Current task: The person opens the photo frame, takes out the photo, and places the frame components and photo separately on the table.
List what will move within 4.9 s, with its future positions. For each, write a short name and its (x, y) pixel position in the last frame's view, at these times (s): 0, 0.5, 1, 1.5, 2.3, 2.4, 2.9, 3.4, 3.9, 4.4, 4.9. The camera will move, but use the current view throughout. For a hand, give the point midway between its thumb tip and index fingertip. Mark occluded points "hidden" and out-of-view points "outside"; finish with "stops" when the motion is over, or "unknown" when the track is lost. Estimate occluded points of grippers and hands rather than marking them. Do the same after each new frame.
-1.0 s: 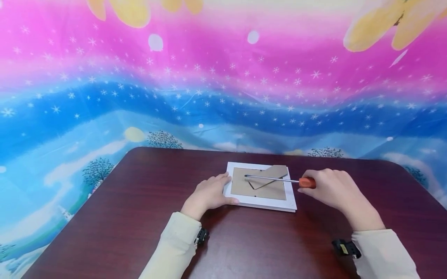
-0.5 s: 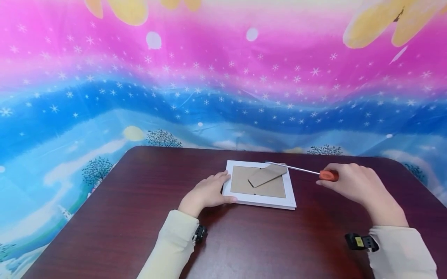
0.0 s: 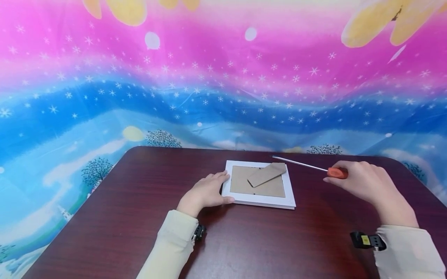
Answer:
orange-handled screwdriver: (331, 172) (327, 174) (325, 175) (325, 175) (325, 175) (325, 175) (323, 176) (323, 176) stops
left hand: (234, 188) (234, 191) (234, 196) (237, 200) (233, 186) (233, 187) (233, 188) (233, 191) (235, 195) (239, 198) (239, 195)
right hand: (329, 177) (326, 179) (325, 180) (324, 181) (324, 181) (324, 181) (324, 181) (322, 182) stops

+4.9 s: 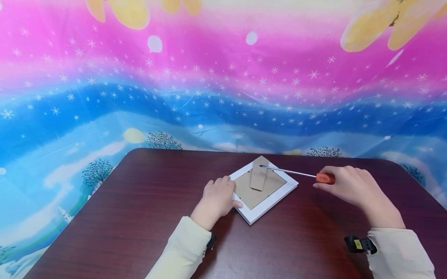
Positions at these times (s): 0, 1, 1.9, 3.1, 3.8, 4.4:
orange-handled screwdriver: (319, 177) (319, 178) (318, 178) (317, 179) (314, 179) (304, 182)
left hand: (239, 196) (236, 192) (237, 204) (249, 212) (242, 200) (244, 187)
right hand: (320, 183) (319, 184) (319, 184) (318, 184) (315, 184) (306, 188)

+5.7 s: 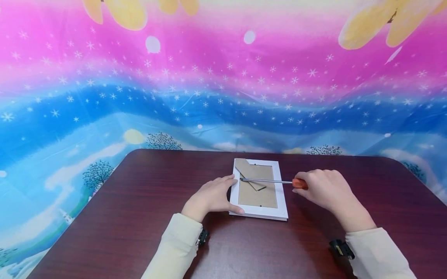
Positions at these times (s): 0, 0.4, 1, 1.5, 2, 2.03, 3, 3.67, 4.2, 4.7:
orange-handled screwdriver: (296, 183) (294, 184) (294, 184) (293, 183) (293, 181) (293, 181) (279, 160) (268, 156) (277, 155) (286, 158)
right hand: (300, 188) (298, 188) (297, 189) (297, 189) (299, 188) (299, 188) (290, 160) (277, 155) (282, 162) (291, 167)

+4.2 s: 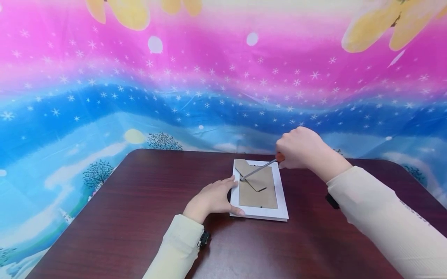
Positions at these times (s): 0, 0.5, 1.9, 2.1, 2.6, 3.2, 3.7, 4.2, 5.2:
orange-handled screwdriver: (279, 157) (287, 160) (269, 157) (262, 157) (249, 155) (256, 155) (267, 152) (258, 155) (236, 131)
right hand: (284, 164) (292, 169) (279, 157) (272, 156) (253, 152) (262, 150) (274, 148) (266, 148) (239, 149)

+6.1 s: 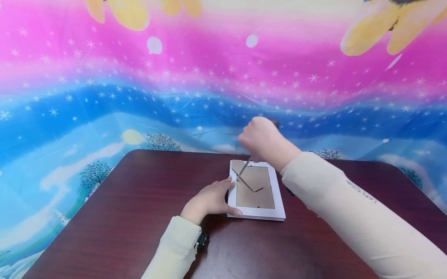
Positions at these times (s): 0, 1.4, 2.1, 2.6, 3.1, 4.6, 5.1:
orange-handled screwdriver: (253, 154) (297, 169) (314, 173) (331, 175) (343, 179) hidden hidden
right hand: (259, 148) (300, 177) (314, 180) (326, 179) (340, 180) unknown

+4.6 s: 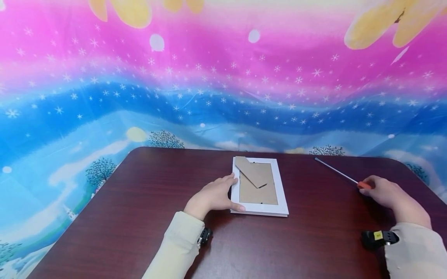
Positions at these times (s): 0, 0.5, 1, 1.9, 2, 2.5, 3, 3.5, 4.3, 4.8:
left hand: (244, 193) (244, 194) (244, 194) (240, 202) (240, 201) (241, 202) (241, 201) (242, 202) (244, 199) (244, 185)

